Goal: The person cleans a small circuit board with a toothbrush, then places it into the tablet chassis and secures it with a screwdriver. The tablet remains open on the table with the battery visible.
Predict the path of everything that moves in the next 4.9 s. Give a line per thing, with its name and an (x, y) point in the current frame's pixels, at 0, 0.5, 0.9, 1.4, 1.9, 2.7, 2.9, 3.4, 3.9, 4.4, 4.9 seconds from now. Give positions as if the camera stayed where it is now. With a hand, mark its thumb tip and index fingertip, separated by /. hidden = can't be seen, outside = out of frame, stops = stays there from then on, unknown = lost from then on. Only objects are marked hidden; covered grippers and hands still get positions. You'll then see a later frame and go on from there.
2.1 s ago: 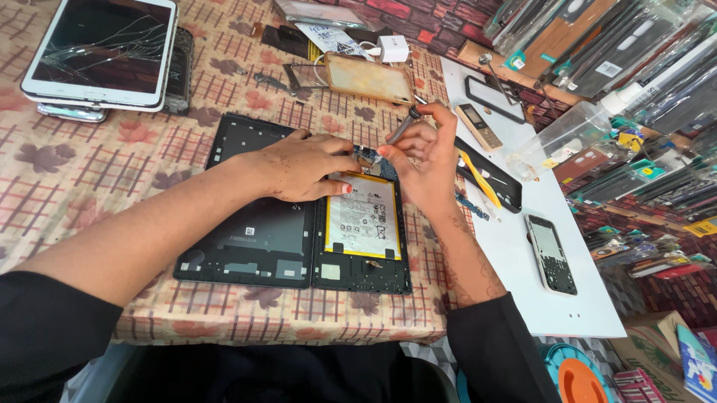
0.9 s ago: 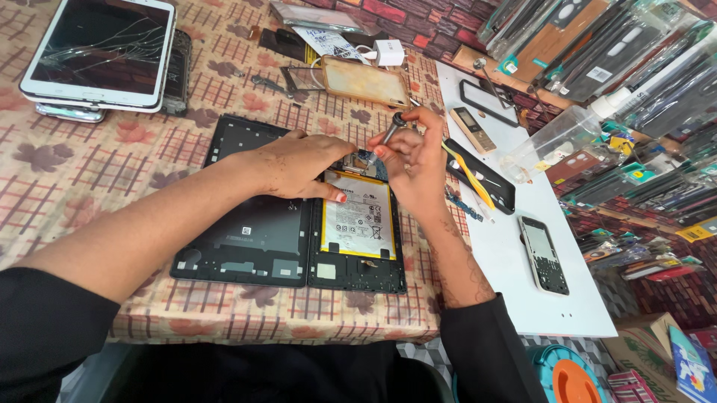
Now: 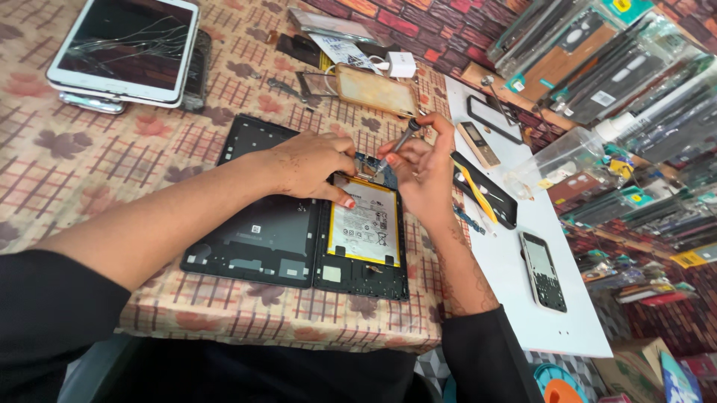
silver precision screwdriver: (395, 149) (399, 145) (403, 148) (403, 147) (403, 148) (375, 159) (361, 165) (362, 165) (362, 164) (454, 150) (444, 151)
left hand: (349, 207)/(350, 178) (299, 121)/(323, 104) (306, 142)/(311, 135) (307, 149)/(307, 141) (300, 149)/(303, 143) (307, 167)/(316, 169) (307, 169)/(315, 169) (308, 170)/(318, 168) (308, 169)/(315, 167) (351, 188)/(359, 164) (352, 204)/(358, 180)
right hand: (386, 155)/(416, 119) (383, 154)/(422, 119) (392, 153)/(430, 123) (384, 151)/(431, 118) (390, 154)/(426, 123) (370, 158)/(395, 135) (359, 166)/(377, 147) (357, 167)/(376, 147) (360, 166)/(379, 146) (450, 145)/(468, 128) (444, 148)/(460, 133)

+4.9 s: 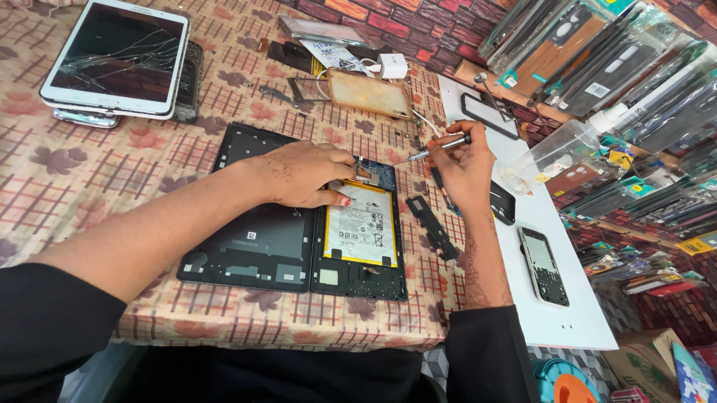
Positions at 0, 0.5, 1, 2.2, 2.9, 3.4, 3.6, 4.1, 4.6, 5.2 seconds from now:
silver precision screwdriver: (435, 150) (433, 152) (433, 153) (432, 154) (433, 155) (433, 154) (433, 154) (429, 150) (414, 139) (414, 141)
right hand: (434, 146)/(449, 131) (430, 150)/(445, 133) (429, 148)/(445, 134) (429, 150)/(444, 135) (430, 149)/(445, 135) (429, 150)/(444, 135) (429, 149)/(443, 135) (423, 147)/(450, 122) (413, 153)/(437, 106) (407, 145)/(438, 108)

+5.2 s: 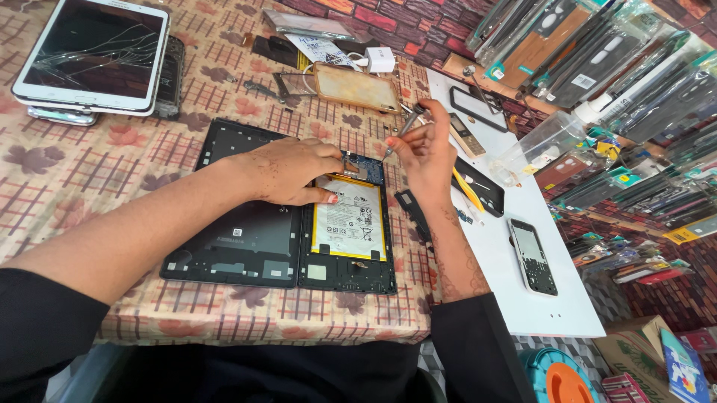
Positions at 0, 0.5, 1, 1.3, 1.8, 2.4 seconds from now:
right hand: (394, 139)/(424, 101) (400, 136)/(433, 100) (405, 134)/(434, 102) (402, 134)/(436, 105) (417, 134)/(443, 111) (398, 135)/(430, 113)

